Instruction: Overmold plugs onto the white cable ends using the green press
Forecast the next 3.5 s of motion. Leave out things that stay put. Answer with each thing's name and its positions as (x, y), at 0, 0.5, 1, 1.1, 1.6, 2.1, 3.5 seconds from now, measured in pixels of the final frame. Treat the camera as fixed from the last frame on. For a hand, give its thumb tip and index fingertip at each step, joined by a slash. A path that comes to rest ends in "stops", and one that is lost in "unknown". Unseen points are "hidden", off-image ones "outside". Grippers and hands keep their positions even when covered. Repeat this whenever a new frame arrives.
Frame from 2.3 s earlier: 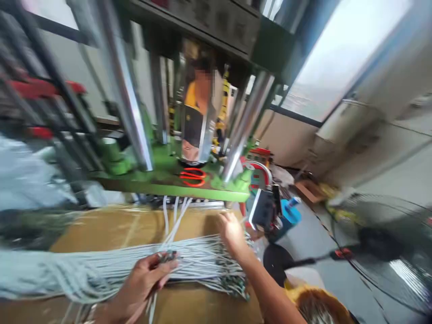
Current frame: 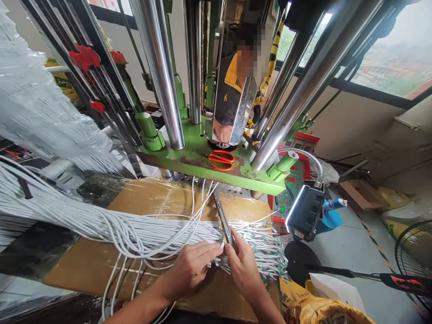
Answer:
small bunch of white cables: (192, 265) (190, 257) (188, 250) (192, 246) (191, 248) (190, 239) (195, 226)
left hand: (204, 261)/(225, 253) (211, 242)/(213, 242) (213, 237)/(208, 235) (216, 234)/(214, 232) (213, 235)/(223, 236) (211, 222)/(207, 220) (210, 208)/(213, 207)
right hand: (227, 242)/(224, 224) (221, 249)/(222, 234) (221, 250)/(223, 234) (222, 249)/(223, 231) (222, 247)/(224, 226) (222, 245)/(223, 227) (223, 243)/(224, 226)

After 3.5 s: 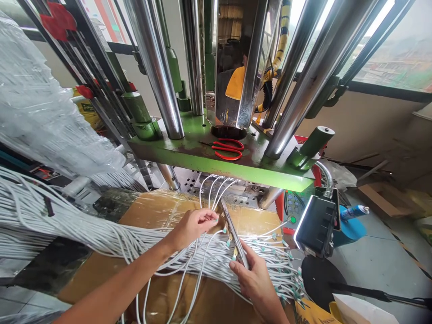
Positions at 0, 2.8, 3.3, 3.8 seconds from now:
small bunch of white cables: (214, 191) hidden (201, 191) (193, 195)
small bunch of white cables: (201, 239) hidden (216, 238) (216, 238)

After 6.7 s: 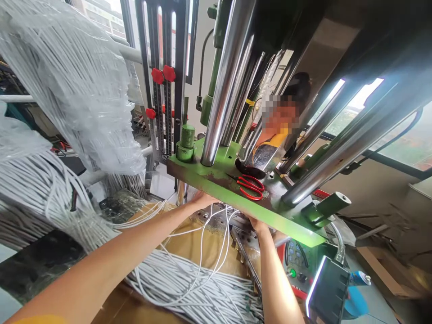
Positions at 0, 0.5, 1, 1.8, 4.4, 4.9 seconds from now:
small bunch of white cables: (217, 221) (218, 221) (217, 222) (218, 227) (213, 233) (213, 233)
left hand: (221, 200)/(219, 196) (222, 205)/(218, 197) (219, 204)/(219, 206) (223, 210)/(229, 210) unknown

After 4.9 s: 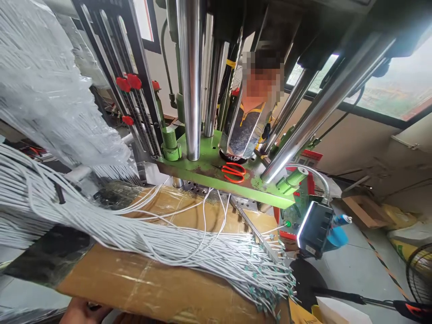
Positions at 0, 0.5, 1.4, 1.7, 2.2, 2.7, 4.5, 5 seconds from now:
metal plug-holder bar: (255, 230) (255, 230) (245, 211) (249, 215) (249, 215) (249, 215) hidden (234, 237)
small bunch of white cables: hidden hidden (208, 233) (215, 229) (221, 239) (214, 279) (197, 286) (201, 282)

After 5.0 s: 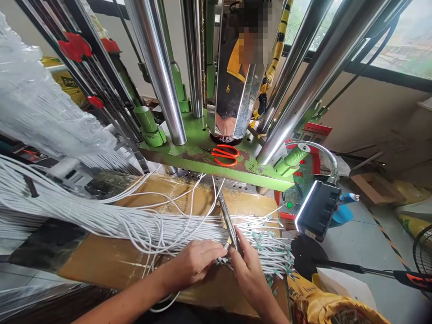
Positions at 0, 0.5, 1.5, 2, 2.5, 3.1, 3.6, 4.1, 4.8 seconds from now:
metal plug-holder bar: (228, 221) (231, 224) (231, 223) (232, 223) (233, 223) (232, 222) (232, 221) (234, 222) (239, 225)
small bunch of white cables: (194, 265) (198, 260) (195, 245) (200, 247) (199, 246) (198, 241) (198, 241) (199, 240) (206, 237)
left hand: (211, 261)/(230, 255) (218, 250)/(227, 252) (217, 232)/(222, 234) (207, 238)/(226, 233) (216, 226)/(222, 218) (215, 217)/(224, 219) (214, 215)/(223, 216) (218, 215)/(224, 215) (222, 211)/(228, 213)

